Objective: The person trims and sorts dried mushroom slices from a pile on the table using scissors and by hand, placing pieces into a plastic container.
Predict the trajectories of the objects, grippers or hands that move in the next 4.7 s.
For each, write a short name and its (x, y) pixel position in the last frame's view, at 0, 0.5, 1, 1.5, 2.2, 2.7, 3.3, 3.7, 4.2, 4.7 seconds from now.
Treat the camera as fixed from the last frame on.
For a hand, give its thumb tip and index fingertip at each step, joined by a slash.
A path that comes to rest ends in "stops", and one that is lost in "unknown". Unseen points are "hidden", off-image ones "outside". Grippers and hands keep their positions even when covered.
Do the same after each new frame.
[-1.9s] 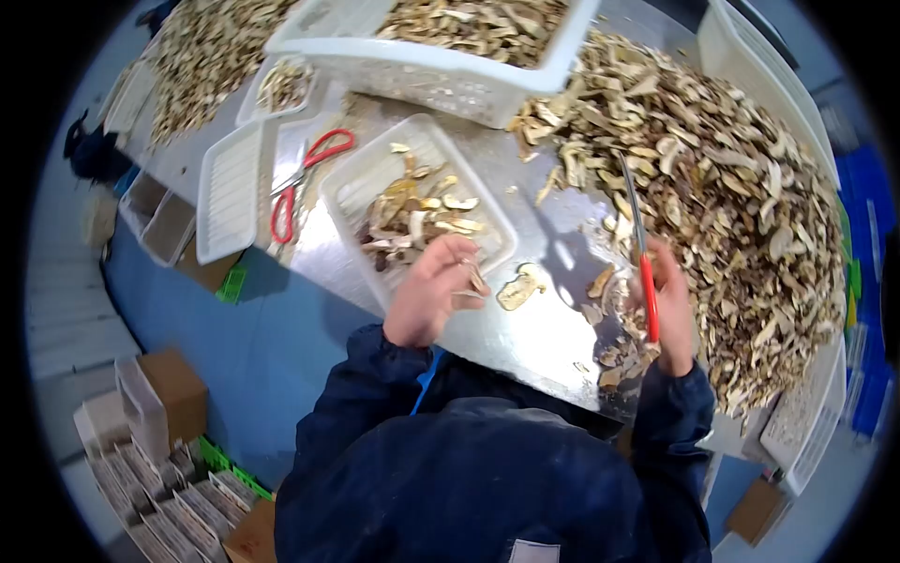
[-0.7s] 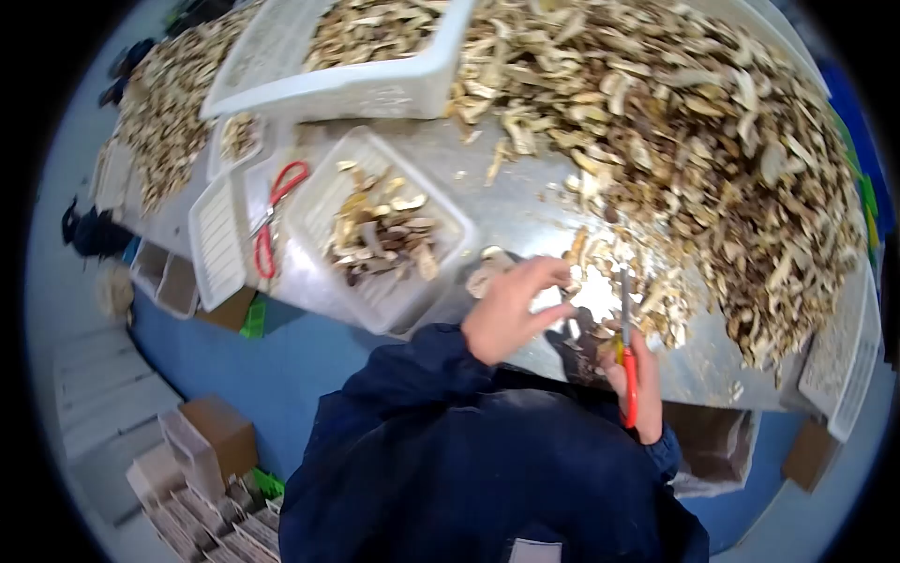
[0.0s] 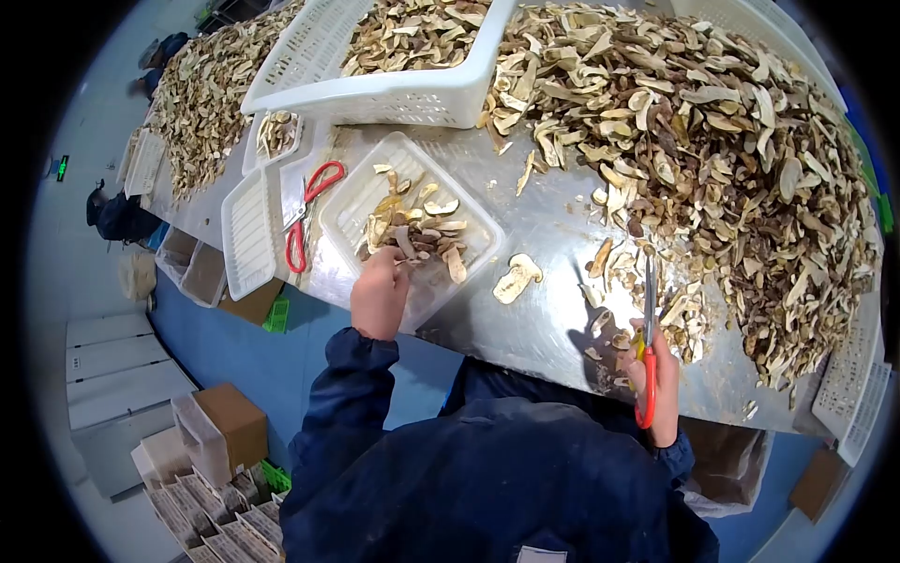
scissors with red and yellow handles: (650, 339) (643, 344) (601, 359) (630, 373) (674, 377) (710, 391) (650, 384) (646, 388) (651, 388) (718, 401)
large pale mushroom slice: (516, 277) (516, 277) (516, 277) (516, 277) (516, 277) (522, 278) (626, 281) (645, 317) (657, 293) (657, 293)
small mushroom piece: hidden (403, 242) (543, 254) (627, 308) hidden hidden hidden hidden hidden hidden
left hand: (403, 273)/(400, 262) (410, 274)/(410, 260) (522, 255)/(529, 254) (625, 308)/(622, 302) (438, 235)/(433, 217) (527, 298)/(530, 255) (610, 271)/(617, 277) (635, 316)/(630, 322) (613, 312)/(624, 300) (570, 302)/(582, 286)
right hand: (625, 361)/(636, 325) (618, 366)/(629, 329) (573, 385)/(599, 329) (600, 393)/(631, 351) (651, 388)/(666, 371) (690, 394)/(708, 384) (623, 401)/(643, 379) (618, 406)/(643, 375) (628, 405)/(633, 385) (712, 408)/(699, 383)

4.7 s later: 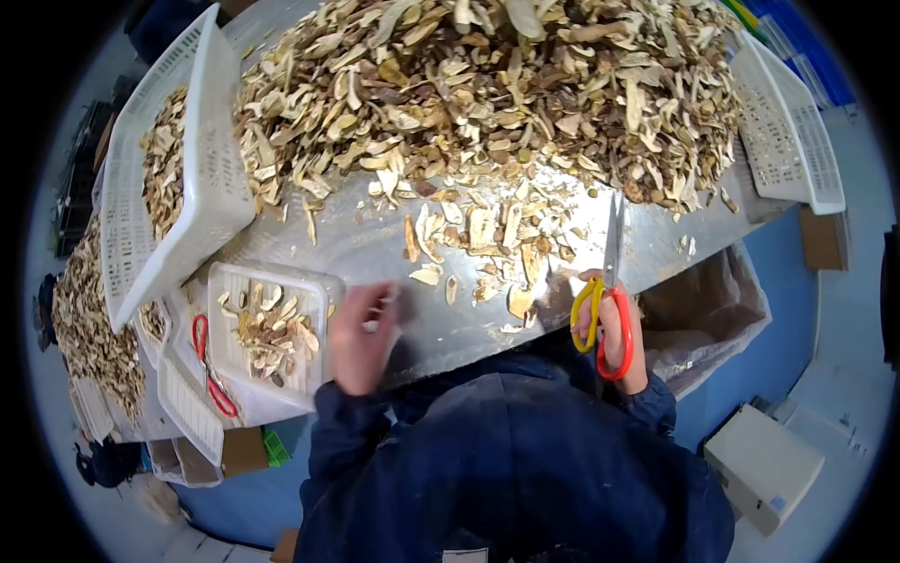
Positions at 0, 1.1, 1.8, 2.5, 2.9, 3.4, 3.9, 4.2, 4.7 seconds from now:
scissors with red and yellow handles: (609, 284) (596, 318) (566, 324) (568, 315) (524, 354) (352, 281) stops
handful of dried mushroom pieces: hidden hidden hidden hidden hidden (343, 330) (516, 315) (529, 318) (535, 323)
left hand: (391, 305)/(389, 286) (547, 241)/(565, 239) (529, 239)/(536, 257) (421, 279)/(428, 277) (423, 279)/(417, 274) (323, 313)/(332, 314) (538, 283)/(550, 290) (556, 290)/(577, 309) (556, 391)/(542, 401)
right hand: (606, 296)/(583, 277) (589, 338)/(600, 308) (559, 352)/(576, 302) (556, 336)/(562, 319) (524, 380)/(533, 356) (368, 316)/(360, 296) (585, 256)/(590, 249) (597, 258)/(597, 257) (435, 305)/(419, 275)

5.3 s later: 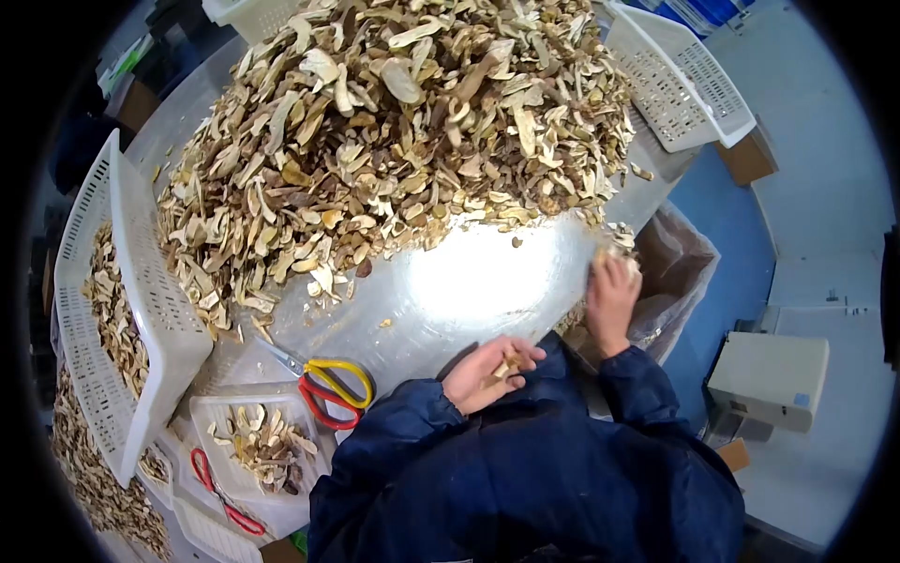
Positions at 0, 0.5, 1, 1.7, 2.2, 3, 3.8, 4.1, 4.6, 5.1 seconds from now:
handful of dried mushroom pieces: (508, 365) (472, 363) (465, 349) (447, 319) (454, 332) (450, 327) (458, 329) (455, 337) stops
left hand: (510, 341)/(528, 353) (471, 316)/(477, 341) (464, 315)/(470, 331) (420, 298)/(445, 277) (438, 304)/(459, 293) (431, 302)/(453, 289) (438, 302)/(461, 280) (441, 307)/(463, 297) (447, 310)/(465, 313) (447, 311)/(467, 306)
right hand: (594, 280)/(596, 263) (496, 232)/(499, 225) (559, 238)/(557, 227) (469, 228)/(479, 215) (462, 211)/(473, 206) (466, 254)/(469, 242) (480, 274)/(478, 269) (474, 182)/(482, 155) (510, 241)/(503, 229) (483, 239)/(483, 241)

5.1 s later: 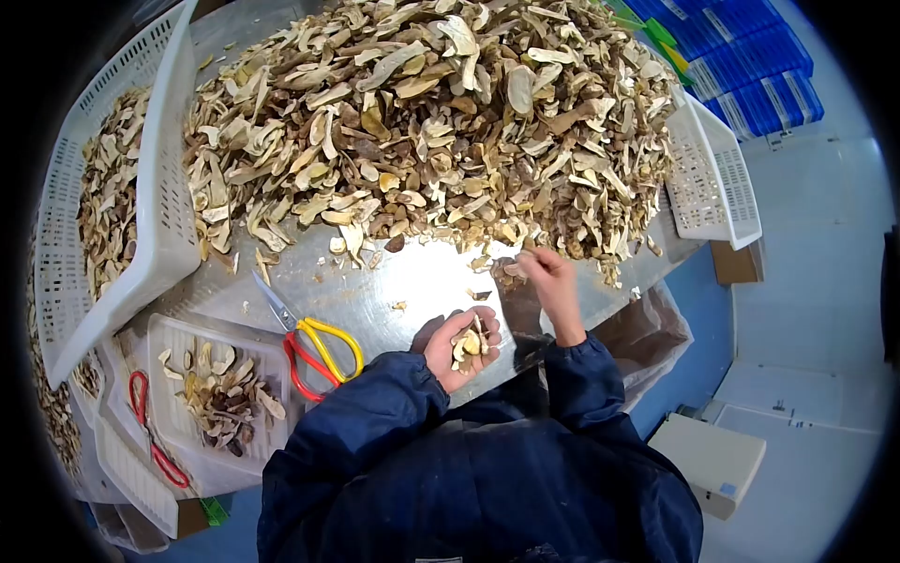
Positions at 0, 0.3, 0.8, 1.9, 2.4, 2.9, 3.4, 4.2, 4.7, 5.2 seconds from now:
right hand: (523, 258)/(519, 260) (541, 257)/(539, 257) (566, 252)/(562, 248) (542, 279)/(535, 273) (501, 277)/(506, 268) (544, 242)/(540, 243) (568, 244)/(564, 247) (518, 299)/(513, 287) (561, 271)/(555, 249) (511, 272)/(510, 266)

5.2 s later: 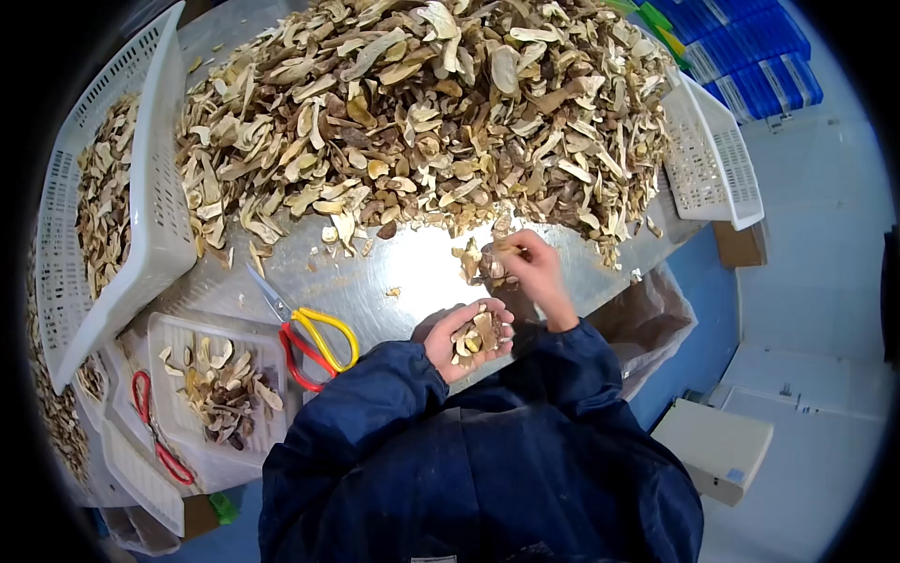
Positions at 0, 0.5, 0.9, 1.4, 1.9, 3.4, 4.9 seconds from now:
left hand: (472, 303)/(497, 305) (473, 304)/(498, 306) (472, 303)/(496, 305) (472, 304)/(498, 305) (471, 303)/(497, 305) (253, 360)/(213, 335) (490, 292)/(503, 302)
right hand: (505, 255)/(504, 248) (509, 227)/(509, 233) (527, 224)/(534, 213) (567, 226)/(564, 230) (522, 244)/(528, 237) (493, 281)/(487, 277) (541, 236)/(548, 230)

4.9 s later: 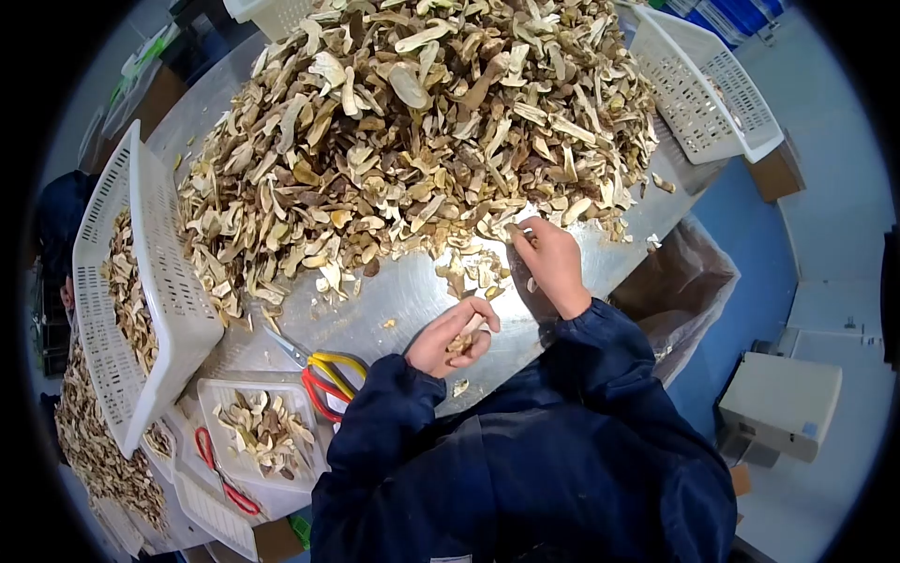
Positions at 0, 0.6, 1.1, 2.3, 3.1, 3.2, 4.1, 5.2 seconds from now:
handful of dried mushroom slices: (458, 343) (458, 329) (459, 326) (458, 326) (458, 327) (459, 324) (461, 327) (456, 331)
left hand: (470, 307)/(489, 312) (454, 302)/(480, 295) (447, 293)/(474, 275) (448, 290)/(475, 278) (448, 296)/(467, 284) (445, 290)/(470, 279) (441, 293)/(472, 284) (443, 297)/(456, 298)
right hand: (518, 233)/(527, 225) (519, 229)/(521, 214) (509, 256)/(517, 253) (507, 278)/(503, 270) (502, 239)/(506, 236) (506, 247)/(509, 246) (483, 280)/(492, 294) (531, 222)/(529, 217)

